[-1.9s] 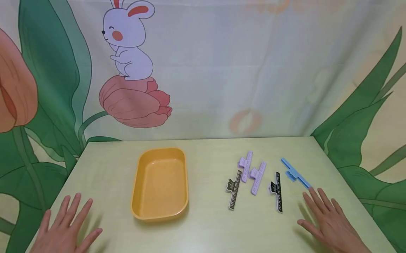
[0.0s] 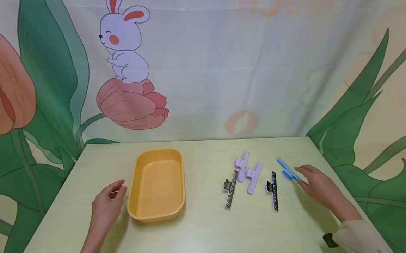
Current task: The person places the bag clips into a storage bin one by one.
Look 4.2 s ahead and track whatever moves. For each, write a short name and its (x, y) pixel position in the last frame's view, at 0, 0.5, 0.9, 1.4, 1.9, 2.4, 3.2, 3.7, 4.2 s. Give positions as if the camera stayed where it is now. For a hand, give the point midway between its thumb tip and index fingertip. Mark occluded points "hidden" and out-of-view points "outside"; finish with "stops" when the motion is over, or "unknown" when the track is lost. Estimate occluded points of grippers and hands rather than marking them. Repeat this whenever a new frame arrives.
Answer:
blue bag clip: (289, 172) (289, 172) (287, 171) (286, 170) (285, 170) (286, 169) (292, 169) (296, 162) (297, 159)
right hand: (281, 170) (276, 168) (274, 167) (272, 168) (271, 167) (272, 168) (277, 159) (281, 153) (281, 150)

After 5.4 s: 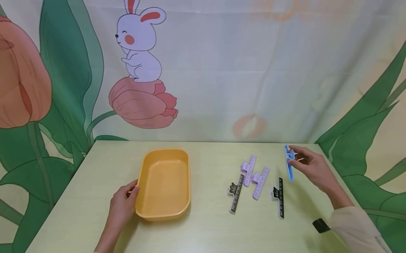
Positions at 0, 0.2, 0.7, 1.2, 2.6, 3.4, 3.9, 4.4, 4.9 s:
blue bag clip: (289, 162) (285, 160) (270, 159) (254, 158) (217, 161) (192, 164) (179, 165) (173, 168) (175, 174)
right hand: (274, 151) (270, 150) (257, 149) (242, 149) (209, 150) (186, 152) (175, 155) (170, 157) (171, 161)

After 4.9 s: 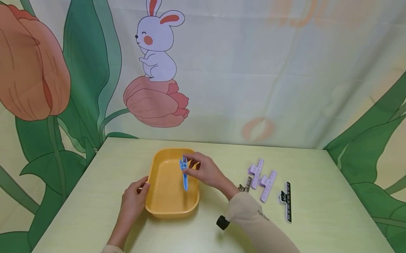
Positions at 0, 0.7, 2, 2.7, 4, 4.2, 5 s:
blue bag clip: (185, 172) (187, 177) (188, 185) stops
right hand: (181, 160) (183, 167) (182, 166) (181, 153) (206, 148) (211, 148) (234, 151)

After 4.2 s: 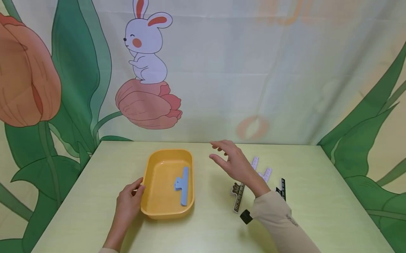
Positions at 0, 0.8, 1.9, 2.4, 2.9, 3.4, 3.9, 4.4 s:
right hand: (205, 148) (228, 149) (253, 153) (263, 157) (270, 161) (271, 167) (268, 174) (265, 177)

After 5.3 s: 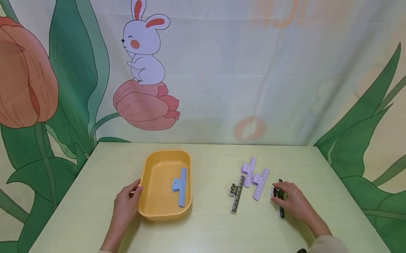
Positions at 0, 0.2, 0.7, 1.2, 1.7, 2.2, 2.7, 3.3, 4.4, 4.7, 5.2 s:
black and white bag clip: (280, 197) (280, 197) (280, 197) (280, 197) (281, 193) (283, 185) (289, 171) (288, 162) (274, 156) (266, 156) (255, 156)
right hand: (260, 184) (260, 185) (260, 186) (260, 185) (264, 179) (268, 169) (273, 158) (274, 151) (260, 147) (254, 147) (244, 146)

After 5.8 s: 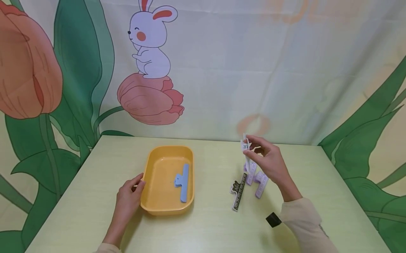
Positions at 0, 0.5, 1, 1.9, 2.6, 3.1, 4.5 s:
black and white bag clip: (246, 152) (237, 151) (223, 152) (192, 158) (179, 161) (170, 164) (167, 178)
right hand: (236, 142) (227, 142) (214, 143) (186, 148) (174, 150) (166, 152) (161, 166)

